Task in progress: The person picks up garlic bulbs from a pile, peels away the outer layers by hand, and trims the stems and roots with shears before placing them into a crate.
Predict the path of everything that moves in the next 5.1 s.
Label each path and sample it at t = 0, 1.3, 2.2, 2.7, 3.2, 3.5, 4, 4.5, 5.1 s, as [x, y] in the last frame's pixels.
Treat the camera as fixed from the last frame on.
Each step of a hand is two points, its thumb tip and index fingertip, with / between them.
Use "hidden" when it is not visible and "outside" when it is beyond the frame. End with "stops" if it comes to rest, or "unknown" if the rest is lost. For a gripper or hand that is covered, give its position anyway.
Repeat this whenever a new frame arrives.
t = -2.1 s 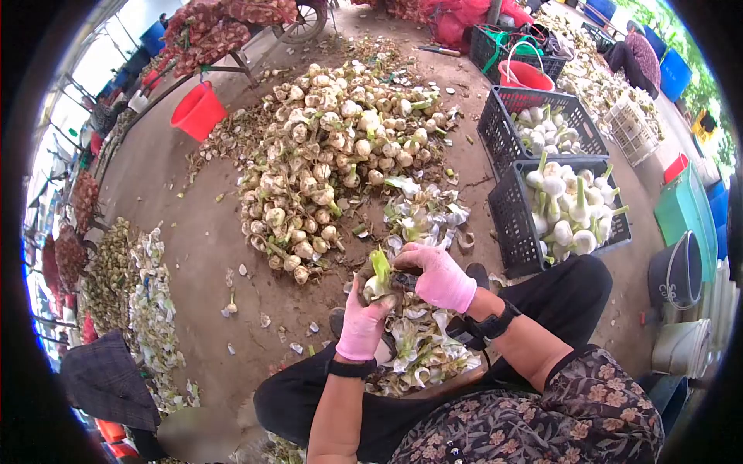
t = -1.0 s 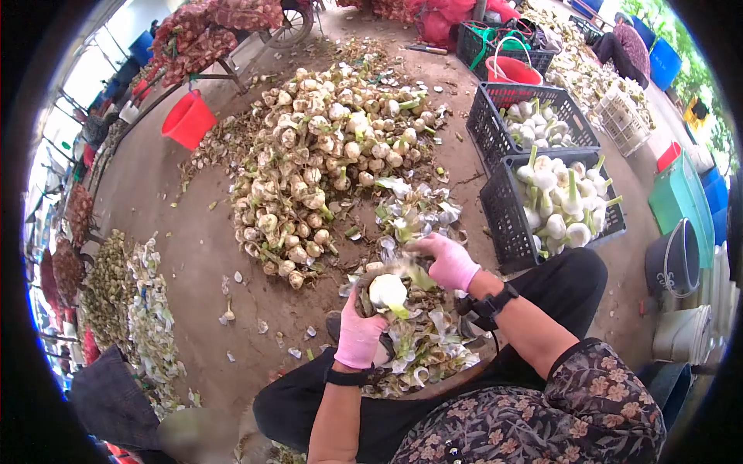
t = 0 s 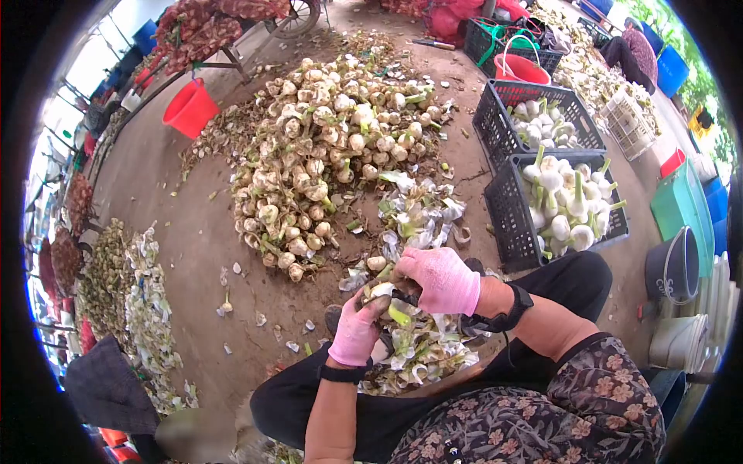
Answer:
garlic bulb with green stem: [381, 296] [555, 218] hidden hidden hidden hidden hidden hidden hidden
small garlic bulb with green stem: [376, 263] [376, 263] [387, 268] [391, 285] [376, 289] [379, 287] [379, 286] [394, 289] [386, 289]
small metal cutting tool: [405, 297] hidden hidden hidden [408, 275] [420, 267] hidden hidden [419, 277]
left hand: [383, 297]/[387, 281] [373, 284]/[361, 265] [365, 288]/[355, 271] [397, 300]/[376, 270] [390, 299]/[368, 272] [368, 285]/[372, 268] [393, 294]/[375, 270] [407, 306]/[392, 272] [403, 300]/[385, 273]
right hand: [415, 290]/[408, 279] [554, 218]/[550, 212] [395, 268]/[390, 265] [390, 272]/[388, 254] [398, 278]/[400, 270] [421, 274]/[400, 261] [422, 273]/[401, 253] [426, 265]/[409, 245] [423, 278]/[410, 257]

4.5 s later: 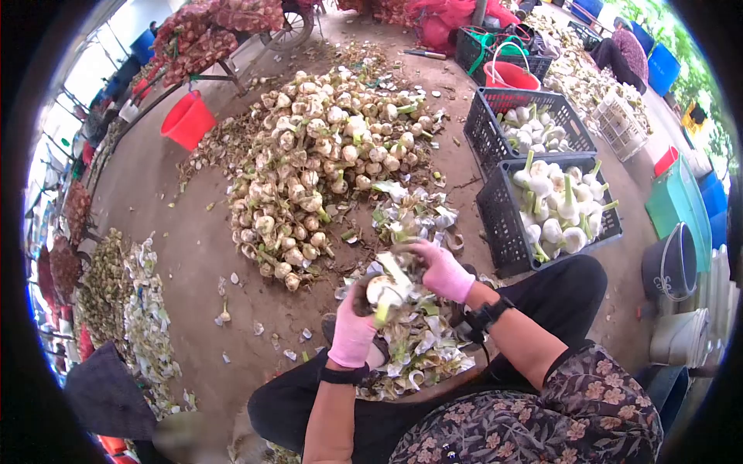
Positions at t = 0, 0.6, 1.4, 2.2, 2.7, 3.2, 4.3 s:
small garlic bulb with green stem: [383, 292] [376, 294] [387, 292] [398, 276] [435, 210] hidden hidden
left hand: [398, 310]/[383, 277] [395, 305]/[376, 279] [401, 310]/[382, 272] [401, 307]/[389, 273] [405, 324]/[402, 301] [396, 317]/[393, 307] [360, 293]/[338, 268]
right hand: [417, 271]/[400, 252] [414, 283]/[401, 263] [416, 295]/[400, 283] [407, 295]/[393, 268] [449, 211]/[437, 210] [419, 184]/[417, 181] [359, 263]/[357, 253]

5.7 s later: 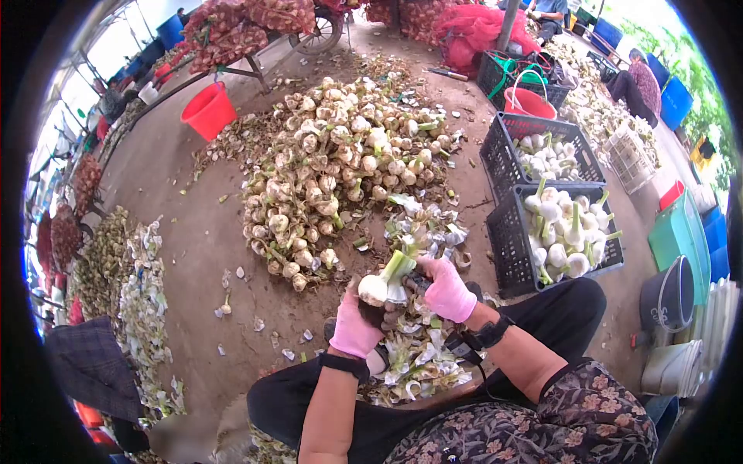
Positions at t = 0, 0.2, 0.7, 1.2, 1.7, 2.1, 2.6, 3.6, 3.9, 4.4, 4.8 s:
garlic bulb with green stem: [373, 290] [382, 284] [398, 303] [394, 293] [385, 288] [373, 284] hidden hidden hidden hidden hidden
garlic bulb with green stem: hidden hidden hidden hidden hidden hidden hidden [359, 286] [368, 287] [368, 292] [373, 290]
small metal cutting tool: hidden hidden hidden [417, 286] [410, 290] hidden hidden hidden hidden [395, 280] [407, 277]
left hand: [347, 275]/[386, 280] [377, 282]/[379, 277] [400, 311]/[388, 282] [404, 310]/[392, 277] [375, 293]/[373, 281] [349, 284]/[351, 276] [385, 299]/[380, 285] [365, 302]/[343, 274] [376, 300]/[358, 271] [376, 303]/[359, 275] [354, 288]/[370, 280]
right hand: [417, 285]/[401, 269] [416, 280]/[405, 264] [419, 266]/[416, 257] [422, 290]/[403, 274] [411, 290]/[406, 280] [410, 313]/[400, 288] [499, 172]/[495, 161] [362, 272]/[356, 272] [365, 270]/[365, 263] [388, 283]/[379, 267] [395, 279]/[389, 266]

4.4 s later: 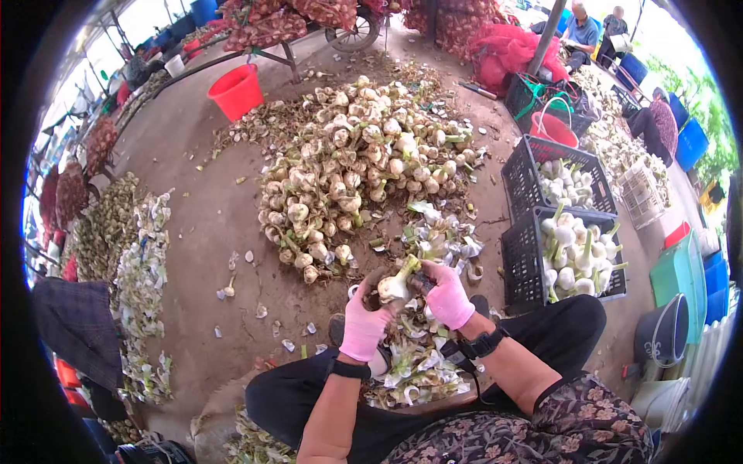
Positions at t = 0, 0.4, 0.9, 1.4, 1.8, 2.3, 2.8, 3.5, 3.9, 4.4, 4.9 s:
garlic bulb with green stem: [392, 290] [399, 289] [408, 296] [408, 291] [422, 307] [430, 286] hidden hidden hidden hidden hidden
garlic bulb with thin green stem: hidden hidden hidden hidden hidden hidden hidden [357, 284] [390, 279] [399, 287] [395, 287]
left hand: [401, 302]/[386, 272] [383, 284]/[396, 278] [420, 314]/[405, 280] [410, 298]/[407, 276] [412, 312]/[405, 279] [409, 295]/[408, 288] [399, 305]/[402, 297] [368, 306]/[345, 278] [390, 296]/[375, 267] [406, 302]/[392, 273] [377, 280]/[392, 281]
right hand: [413, 284]/[406, 267] [422, 281]/[416, 267] [439, 265]/[427, 244] [435, 290]/[422, 277] [436, 275]/[430, 270] [431, 293]/[429, 269] [430, 252]/[428, 243] [368, 274]/[360, 272] [390, 269]/[388, 265] [407, 281]/[405, 275] [416, 289]/[412, 278]

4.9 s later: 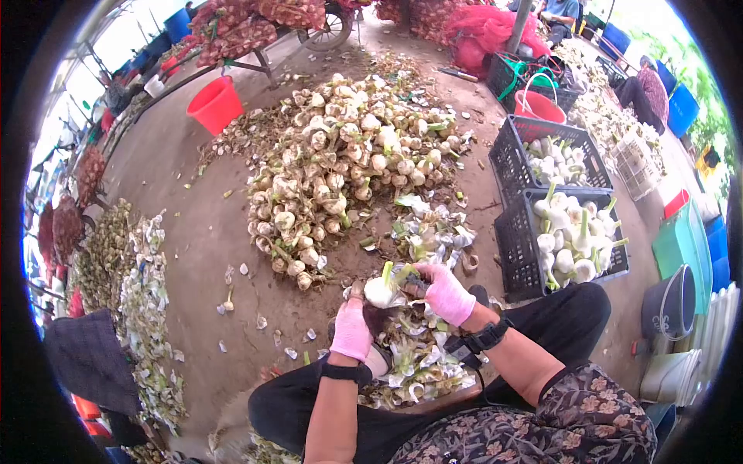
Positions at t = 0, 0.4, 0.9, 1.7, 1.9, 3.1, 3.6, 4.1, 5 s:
small metal cutting tool: [416, 285] [407, 288] [407, 292] [407, 298] [411, 293] [396, 324] hidden hidden hidden
left hand: [361, 286]/[378, 284] [358, 286]/[358, 278] [366, 287]/[364, 272] [368, 288]/[368, 274] [363, 284]/[361, 269] [347, 285]/[355, 274] [379, 289]/[380, 277] [388, 292]/[385, 281] [359, 290]/[349, 279]
right hand: [401, 291]/[396, 280] [402, 295]/[393, 283] [395, 301]/[389, 283] [410, 307]/[394, 298] [416, 303]/[403, 289] [394, 329]/[382, 320] [390, 306]/[393, 272] [523, 174]/[522, 169] [354, 255]/[345, 237]

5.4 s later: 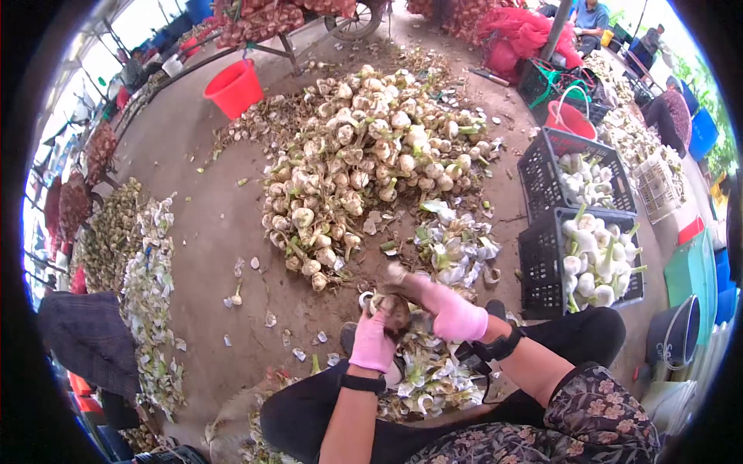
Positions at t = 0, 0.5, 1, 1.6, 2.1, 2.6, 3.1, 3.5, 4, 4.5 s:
large garlic bulb with thick green stem: [394, 313] [435, 324] [418, 313] [434, 311] [421, 307] [421, 321] [437, 328] [436, 320] [435, 331] [441, 322]
small metal cutting tool: hidden hidden [454, 298] [456, 296] [459, 295] [471, 304] [470, 309] [470, 313] [458, 311] hidden
left hand: [385, 301]/[389, 290] [436, 336]/[428, 293] [434, 332]/[405, 287] [438, 331]/[417, 295] [435, 326]/[410, 289] [391, 302]/[408, 295] [437, 336]/[426, 300] [449, 344]/[430, 296] [430, 334]/[427, 293] [457, 334]/[424, 287]
right hand: [418, 320]/[396, 275] [442, 291]/[433, 277] [438, 296]/[435, 278] [445, 290]/[440, 273] [443, 293]/[441, 281] [455, 310]/[449, 292] [462, 269]/[462, 257] [469, 314]/[456, 296] [463, 307]/[460, 296] [472, 331]/[459, 294]

